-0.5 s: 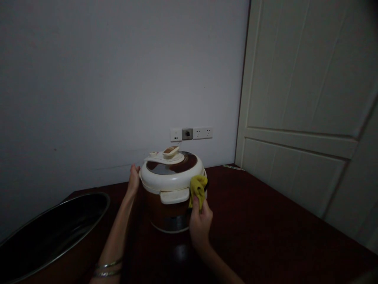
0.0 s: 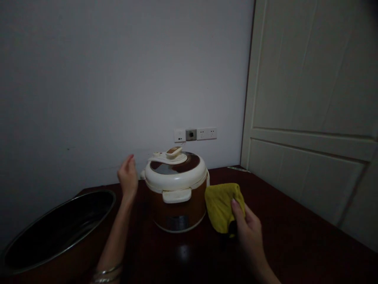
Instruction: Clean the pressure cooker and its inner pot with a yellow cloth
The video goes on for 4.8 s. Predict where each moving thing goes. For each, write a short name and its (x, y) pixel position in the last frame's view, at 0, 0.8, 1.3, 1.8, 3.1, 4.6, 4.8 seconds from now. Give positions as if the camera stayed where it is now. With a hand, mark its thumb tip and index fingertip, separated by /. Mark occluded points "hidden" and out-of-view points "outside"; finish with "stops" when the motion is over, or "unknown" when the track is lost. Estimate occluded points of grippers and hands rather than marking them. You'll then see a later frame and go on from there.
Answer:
yellow cloth: (223, 207) (124, 188) (140, 185) (154, 198) (213, 202) (159, 281) (129, 253)
left hand: (134, 160)/(137, 157) (120, 183)/(120, 185) (147, 195)/(147, 182) (153, 215)/(160, 196) (144, 216)/(148, 213) (153, 257)/(158, 253) (125, 241)/(129, 239)
right hand: (229, 200)/(221, 198) (228, 191)/(224, 182) (212, 189)/(211, 180) unknown

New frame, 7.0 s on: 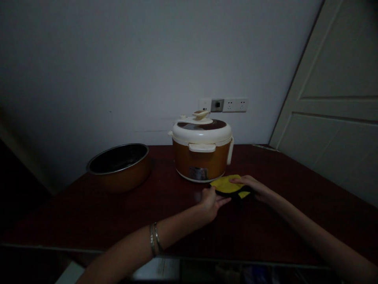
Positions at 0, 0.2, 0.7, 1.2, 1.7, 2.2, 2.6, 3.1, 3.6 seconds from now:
yellow cloth: (230, 187) (230, 180) (216, 187) (199, 193) (224, 213) stops
left hand: (216, 187)/(219, 184) (216, 185)/(219, 182) (204, 187)/(206, 182) (185, 184)/(189, 182) (207, 157)/(209, 159) (192, 95)/(196, 95) (167, 114)/(169, 114) (170, 128)/(173, 131) (172, 128)/(174, 128)
right hand: (231, 181)/(231, 185) (230, 176)/(231, 179) (216, 182)/(218, 186) (198, 187)/(197, 189) (235, 178)/(241, 181) (203, 103)/(202, 97) (188, 116)/(190, 109) (187, 117)/(192, 116) (187, 115)/(194, 117)

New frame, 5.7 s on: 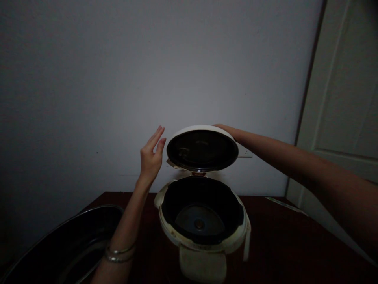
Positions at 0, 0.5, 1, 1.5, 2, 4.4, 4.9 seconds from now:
left hand: (166, 140)/(164, 129) (181, 132)/(182, 129) (182, 127)/(182, 124) (184, 121)/(184, 120) (186, 120)/(185, 120) (160, 170)/(159, 167) (163, 169)/(166, 168)

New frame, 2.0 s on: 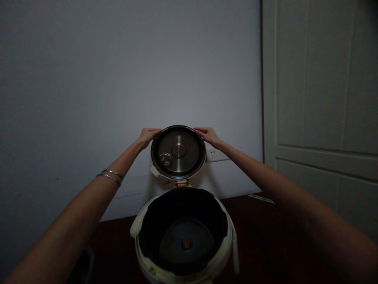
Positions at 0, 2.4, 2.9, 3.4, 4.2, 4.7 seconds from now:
yellow cloth: hidden hidden hidden (229, 160) (171, 147) (170, 149)
left hand: (163, 131)/(163, 131) (136, 191)/(136, 186) (141, 188)/(146, 185) (141, 177)/(150, 172) stops

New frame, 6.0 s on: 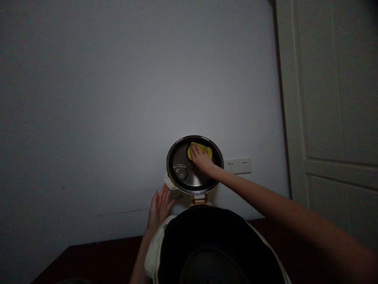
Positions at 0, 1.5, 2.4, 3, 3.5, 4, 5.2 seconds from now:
yellow cloth: (199, 152) (205, 167) (203, 158) (195, 171) (196, 151) (206, 171) (197, 152)
left hand: (157, 190)/(167, 182) (158, 190)/(167, 182) (161, 192)/(168, 184) stops
right hand: (195, 158)/(190, 150) (206, 176)/(194, 167) (202, 165)/(193, 157) (193, 180)/(185, 173) (193, 159)/(185, 151) (205, 181)/(199, 168) (196, 162)/(188, 151)

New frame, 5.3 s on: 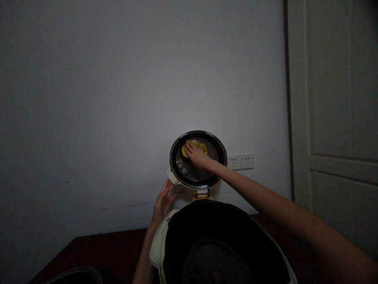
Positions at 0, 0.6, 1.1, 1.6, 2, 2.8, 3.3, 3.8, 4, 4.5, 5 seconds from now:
yellow cloth: (194, 149) (190, 159) (206, 151) (199, 159) (204, 159) (210, 157) (196, 177) (210, 156) (202, 147) (196, 166) (195, 147)
right hand: (193, 158)/(184, 148) (189, 168)/(178, 162) (207, 161)/(197, 148) (200, 167)/(188, 158) (205, 169)/(194, 156) (208, 166)/(206, 154) (196, 195)/(186, 178) (208, 166)/(205, 154) (202, 156)/(194, 146) (199, 177)/(186, 169) (196, 155)/(185, 147)

